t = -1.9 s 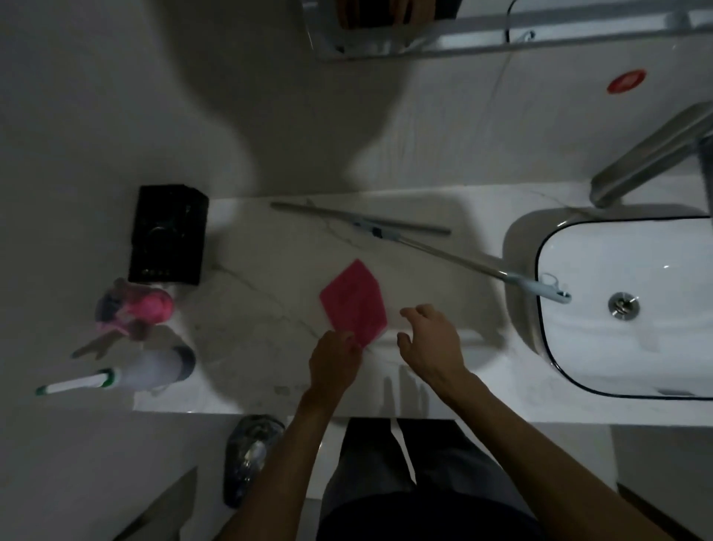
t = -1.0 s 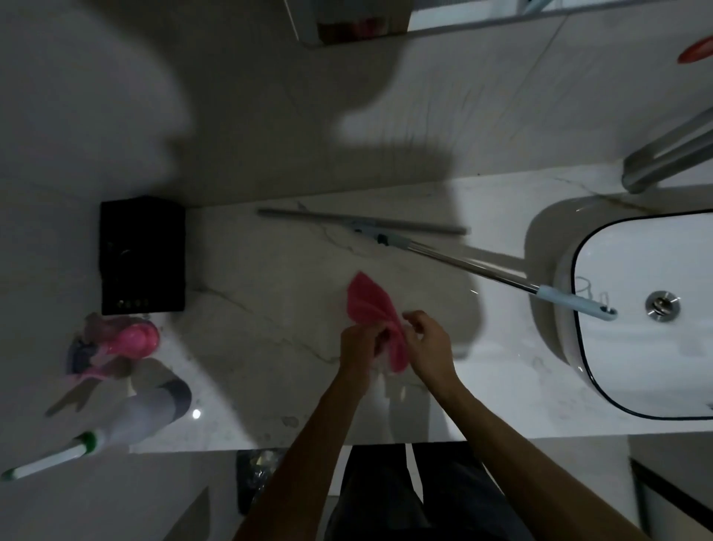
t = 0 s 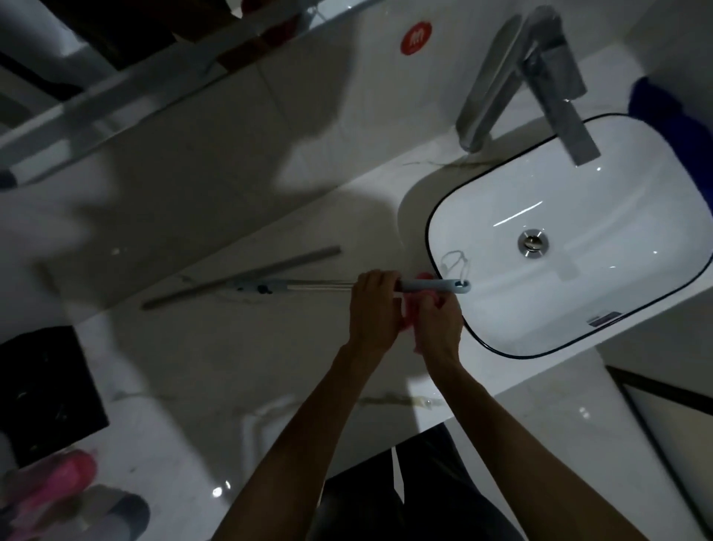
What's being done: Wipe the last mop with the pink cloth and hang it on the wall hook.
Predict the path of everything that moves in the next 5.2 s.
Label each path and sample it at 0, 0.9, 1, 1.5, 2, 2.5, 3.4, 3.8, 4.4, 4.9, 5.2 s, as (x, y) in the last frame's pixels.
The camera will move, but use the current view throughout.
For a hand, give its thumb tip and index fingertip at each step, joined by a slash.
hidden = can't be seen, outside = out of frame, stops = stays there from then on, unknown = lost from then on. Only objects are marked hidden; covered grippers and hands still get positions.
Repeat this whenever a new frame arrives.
pink cloth: (414, 303) (210, 284) (88, 257) outside outside hidden outside outside outside outside outside
squeegee mop with metal pole and blue grip: (329, 287) (175, 228) (85, 240) outside outside outside outside (42, 473) (41, 463) (40, 464) (33, 464)
left hand: (406, 298)/(397, 283) (96, 271)/(83, 236) outside unknown
right hand: (421, 298)/(417, 285) (137, 246)/(182, 291) outside/(65, 331) outside unknown

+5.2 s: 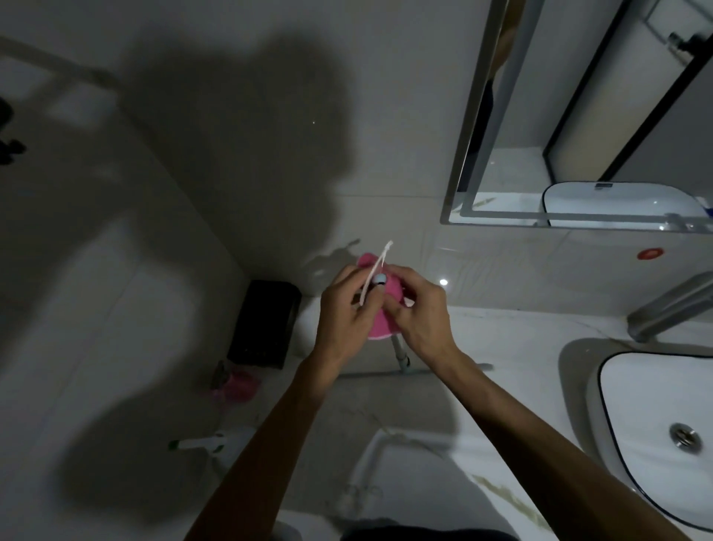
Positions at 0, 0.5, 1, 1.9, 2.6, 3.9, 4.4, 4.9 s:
pink cloth: (387, 299) (399, 323) (396, 330) (472, 365) (413, 390) (400, 372) (403, 349) (427, 354)
squeegee mop with metal pole and blue grip: (393, 332) (404, 328) (386, 323) (462, 401) (415, 395) (395, 364) (396, 344) (426, 331)
left hand: (378, 283)/(383, 267) (393, 279)/(401, 277) (403, 278)/(390, 278) (462, 339)/(460, 333) (406, 347)/(409, 339) (393, 345)/(388, 325) (398, 330)/(397, 321) (435, 315)/(420, 319)
right hand: (377, 293)/(383, 265) (393, 313)/(400, 290) (389, 316)/(390, 293) (474, 336)/(469, 313) (409, 377)/(404, 340) (391, 358)/(396, 337) (396, 338)/(400, 320) (418, 341)/(427, 315)

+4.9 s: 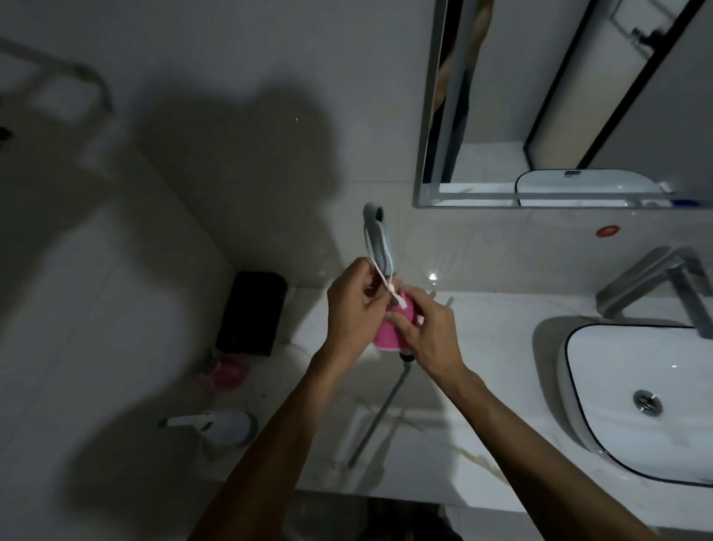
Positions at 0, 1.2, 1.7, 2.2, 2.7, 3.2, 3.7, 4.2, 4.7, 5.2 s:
pink cloth: (396, 321) (436, 336) (440, 322) (410, 346) (413, 338) (403, 356) (407, 339) (425, 323) (407, 340) (423, 326)
squeegee mop with metal pole and blue grip: (393, 299) (429, 327) (434, 318) (397, 293) (415, 281) (377, 266) (386, 268) (355, 266) (360, 235) (375, 214)
left hand: (399, 282)/(386, 287) (426, 300)/(425, 291) (435, 277)/(434, 282) (371, 246)/(375, 255) (420, 302)/(420, 301) (383, 279)/(388, 293) (391, 286)/(391, 299) (358, 273)/(371, 286) (376, 251)/(383, 269) (412, 295)/(408, 306)
right hand: (387, 310)/(396, 286) (430, 326)/(428, 301) (433, 310)/(436, 267) (421, 343)/(410, 317) (426, 338)/(409, 302) (423, 366)/(404, 325) (399, 333)/(394, 308) (432, 324)/(426, 299) (416, 353)/(403, 322) (405, 338)/(417, 319)

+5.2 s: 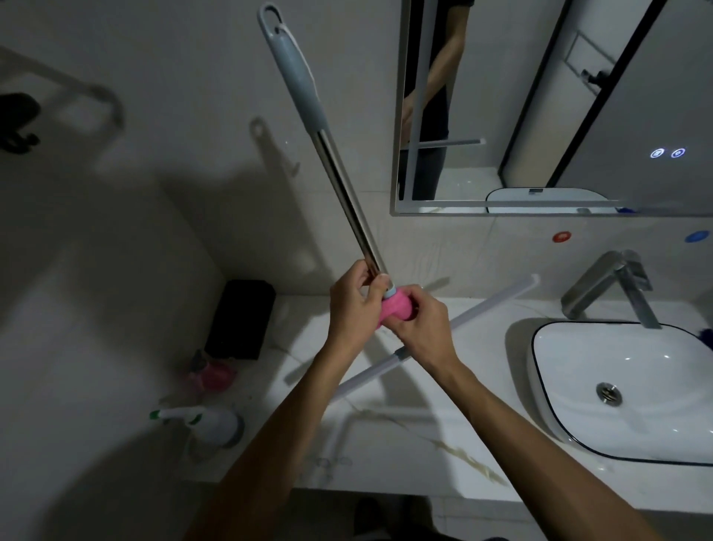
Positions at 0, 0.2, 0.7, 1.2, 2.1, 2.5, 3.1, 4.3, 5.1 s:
pink cloth: (396, 307) (389, 311) (391, 299) (392, 309) (390, 319) (386, 312) (394, 323) (427, 276) (451, 271)
squeegee mop with metal pole and blue grip: (352, 210) (337, 216) (355, 216) (355, 221) (275, 221) (298, 205) (333, 194) (264, 239) (317, 291)
left hand: (384, 276)/(381, 285) (379, 277)/(377, 278) (385, 276)/(377, 279) (391, 283)/(388, 279) (347, 252)/(341, 260) (377, 269)/(363, 254) (381, 280)/(373, 261) (353, 278)/(340, 279) (370, 295)/(370, 322)
right hand: (380, 318)/(390, 301) (397, 316)/(380, 295) (381, 309)/(376, 282) (396, 321)/(380, 313) (399, 325)/(385, 286) (403, 311)/(388, 307) (402, 326)/(382, 305) (439, 266)/(440, 254) (448, 286)/(445, 272)

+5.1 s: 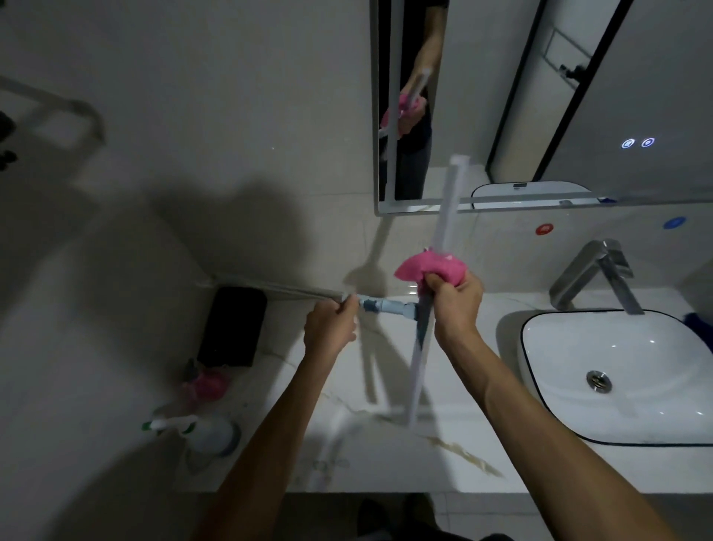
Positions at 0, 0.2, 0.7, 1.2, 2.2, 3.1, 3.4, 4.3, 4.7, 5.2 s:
pink cloth: (431, 268) (415, 268) (415, 241) (436, 233) (399, 227) (425, 221) (425, 188) (393, 175) (391, 170) (375, 195)
squeegee mop with metal pole and blue grip: (301, 293) (308, 312) (310, 291) (369, 365) (397, 353) (431, 347) (426, 334) (316, 311) (381, 331) (359, 326)
left hand: (354, 295)/(356, 322) (356, 288)/(352, 311) (368, 274)/(379, 263) (397, 294)/(406, 275) (385, 284)/(385, 295) (405, 181)/(410, 160) (416, 165)/(414, 163) (380, 144)/(383, 143) (369, 137)/(375, 130) (354, 158)/(358, 146)
right hand: (429, 282)/(425, 269) (416, 286)/(408, 263) (413, 256)/(410, 236) (433, 243)/(430, 235) (396, 237)/(403, 198) (406, 229)/(408, 208) (411, 194)/(423, 159) (381, 183)/(383, 146) (381, 180)/(382, 138) (364, 203)/(368, 168)

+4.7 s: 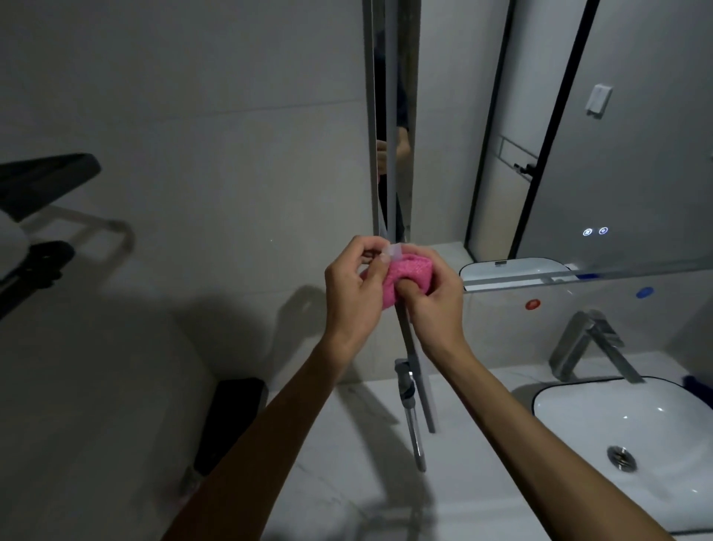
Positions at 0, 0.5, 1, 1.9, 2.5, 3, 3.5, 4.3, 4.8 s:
pink cloth: (405, 274) (391, 294) (377, 289) (376, 330) (381, 307) (376, 332) (379, 312) (382, 323) (382, 307)
squeegee mop with metal pole and blue grip: (412, 424) (387, 420) (381, 421) (385, 423) (389, 426) (386, 426) (383, 415) (383, 419) (385, 422)
left hand: (386, 251)/(392, 246) (372, 265)/(374, 255) (366, 263)/(367, 255) (359, 266)/(361, 258) (372, 268)/(375, 260) (363, 270)/(362, 262) (362, 265)/(362, 260) (366, 268)/(366, 263) (367, 269)/(364, 269)
right hand: (397, 282)/(397, 251) (380, 300)/(383, 272) (373, 292)/(368, 267) (379, 334)/(367, 315) (372, 290)/(385, 260) (368, 321)/(372, 314) (363, 314)/(365, 307) (371, 319)/(373, 314) (364, 306)/(372, 283)

